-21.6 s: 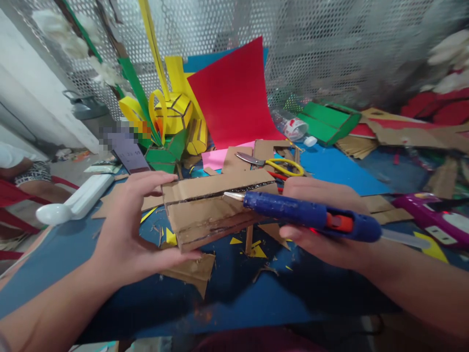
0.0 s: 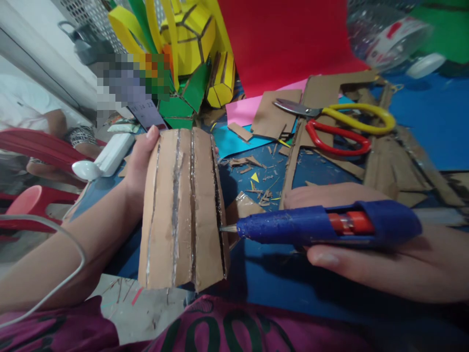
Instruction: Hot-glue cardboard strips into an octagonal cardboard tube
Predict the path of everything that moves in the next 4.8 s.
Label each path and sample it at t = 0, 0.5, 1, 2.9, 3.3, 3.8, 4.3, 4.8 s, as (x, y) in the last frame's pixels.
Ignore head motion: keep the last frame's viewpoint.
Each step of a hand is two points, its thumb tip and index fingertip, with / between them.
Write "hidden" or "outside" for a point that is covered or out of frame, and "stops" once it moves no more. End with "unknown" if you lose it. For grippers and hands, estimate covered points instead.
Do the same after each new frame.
blue hot glue gun: hidden (331, 237) (341, 257) (318, 238) (325, 255) (340, 280) (329, 261) (340, 264)

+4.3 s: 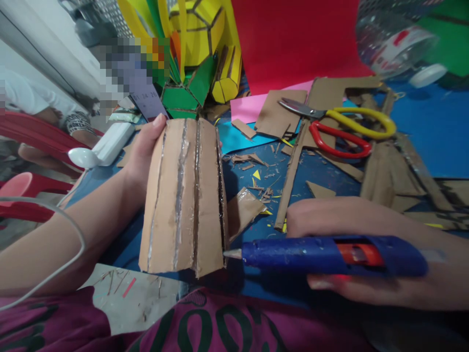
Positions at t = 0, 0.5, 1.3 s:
blue hot glue gun: (328, 256) (337, 261) (337, 266)
right hand: (294, 283)/(316, 276) (298, 274)/(292, 258) (305, 294)/(307, 281)

